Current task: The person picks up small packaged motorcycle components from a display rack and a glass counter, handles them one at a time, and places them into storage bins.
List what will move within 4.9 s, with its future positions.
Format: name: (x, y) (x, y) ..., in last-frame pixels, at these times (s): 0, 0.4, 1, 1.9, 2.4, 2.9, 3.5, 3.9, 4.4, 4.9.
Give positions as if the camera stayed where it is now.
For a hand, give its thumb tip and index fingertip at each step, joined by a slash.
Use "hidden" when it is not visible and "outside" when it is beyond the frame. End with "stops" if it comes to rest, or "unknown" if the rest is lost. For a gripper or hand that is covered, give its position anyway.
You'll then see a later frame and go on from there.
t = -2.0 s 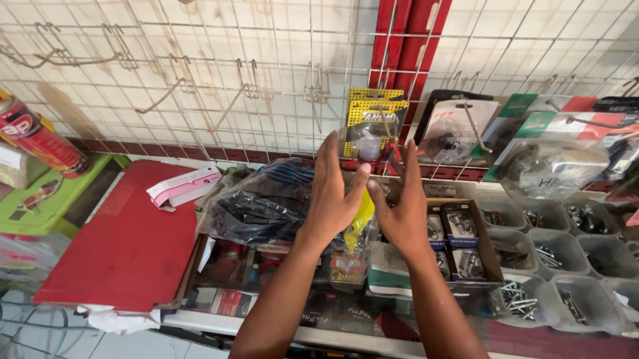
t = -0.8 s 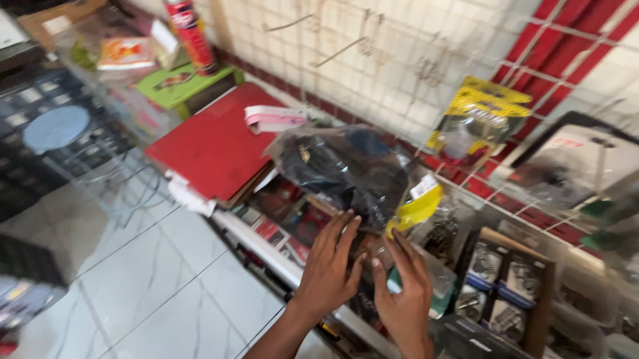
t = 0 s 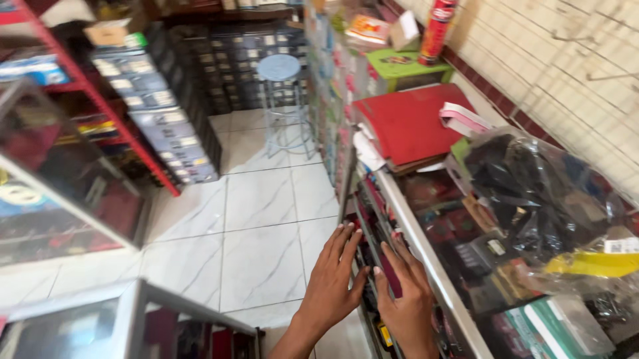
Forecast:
left hand: (367, 270)/(358, 230) (282, 284)/(265, 250) outside/(47, 347) outside outside outside outside outside outside outside
right hand: (379, 270)/(386, 242) (292, 285)/(291, 257) outside/(110, 338) outside outside outside outside outside outside outside

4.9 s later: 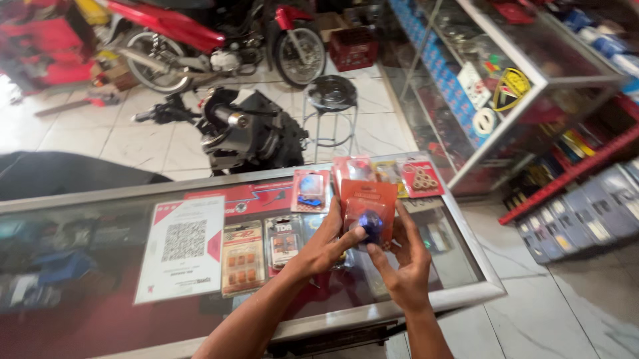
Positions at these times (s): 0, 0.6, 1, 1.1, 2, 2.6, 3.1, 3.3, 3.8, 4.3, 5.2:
orange blister pack with blue part: (367, 213) (390, 279) (401, 346) (401, 356) outside outside outside outside outside hidden hidden
left hand: (362, 233)/(349, 195) (384, 247)/(394, 235) (395, 310)/(408, 299) (392, 320)/(404, 309) outside outside outside outside unknown
right hand: (370, 246)/(398, 202) (377, 328)/(426, 281) outside/(439, 357) outside outside outside outside outside unknown

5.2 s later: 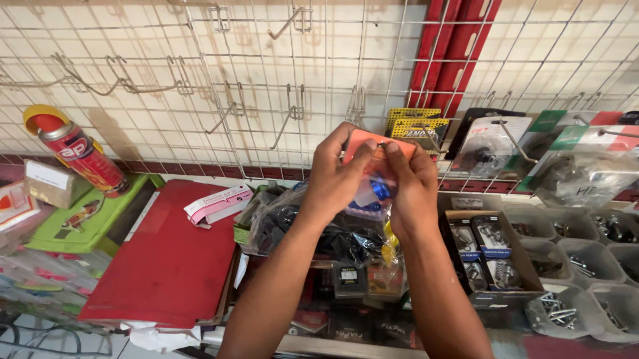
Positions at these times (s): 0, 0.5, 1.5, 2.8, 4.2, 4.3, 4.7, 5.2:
orange blister pack with blue part: (374, 175) (353, 157) (364, 141) (360, 116) (360, 116) (360, 116) hidden hidden
left hand: (373, 142)/(367, 145) (352, 128)/(351, 133) (355, 119)/(338, 125) (340, 143)/(326, 132) (323, 335)/(307, 316) outside/(302, 339) outside outside
right hand: (394, 144)/(387, 146) (376, 143)/(382, 130) (357, 183)/(358, 142) (343, 163)/(351, 124) (332, 329)/(313, 296) (326, 350)/(305, 318) outside outside

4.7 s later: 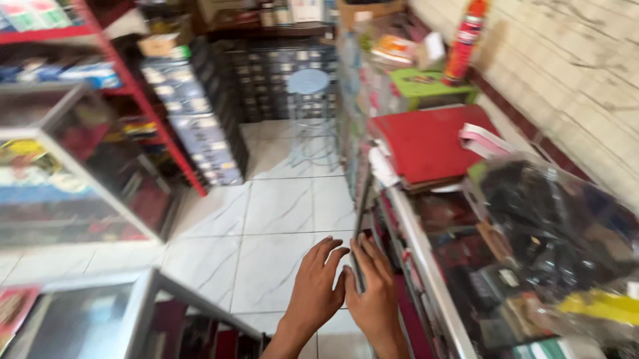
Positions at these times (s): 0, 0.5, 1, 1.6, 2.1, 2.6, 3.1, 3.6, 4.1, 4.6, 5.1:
left hand: (346, 269)/(346, 247) (239, 317)/(228, 296) outside outside outside outside outside outside outside outside outside
right hand: (349, 268)/(354, 238) (245, 319)/(240, 290) outside outside outside outside outside outside outside outside outside

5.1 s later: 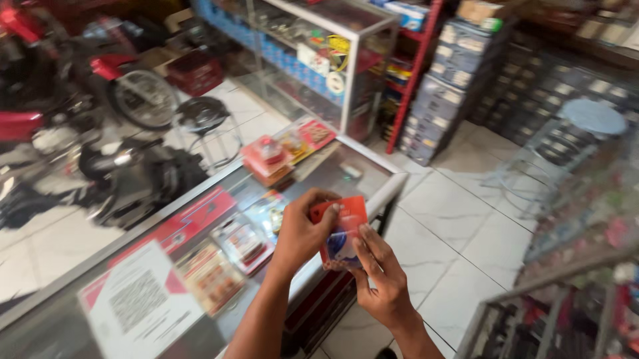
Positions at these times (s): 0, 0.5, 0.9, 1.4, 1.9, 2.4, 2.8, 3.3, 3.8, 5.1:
orange blister pack with blue part and checkered edge: (341, 233) (450, 253) (565, 285) (637, 319) outside outside outside outside outside hidden
left hand: (336, 206)/(336, 200) (441, 224)/(442, 220) (555, 254)/(558, 253) outside/(638, 297) outside outside outside outside outside unknown
right hand: (356, 264)/(355, 238) (443, 285)/(465, 248) (561, 290)/(577, 266) outside outside outside outside outside unknown

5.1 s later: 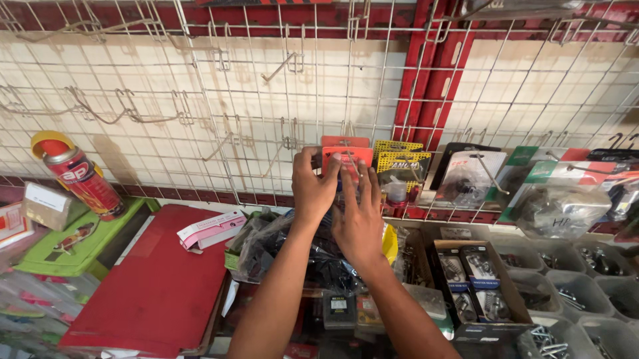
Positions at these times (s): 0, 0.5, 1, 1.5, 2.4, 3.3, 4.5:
orange blister pack with blue part and checkered edge: (346, 174) (343, 174) (330, 181) (330, 181) (330, 181) hidden hidden
left hand: (337, 156)/(325, 154) (334, 164)/(316, 155) (317, 204)/(298, 190) (307, 245)/(296, 229) outside outside unknown
right hand: (337, 208)/(346, 168) (340, 211)/(344, 171) (333, 231)/(338, 192) (321, 259)/(320, 223) outside outside unknown

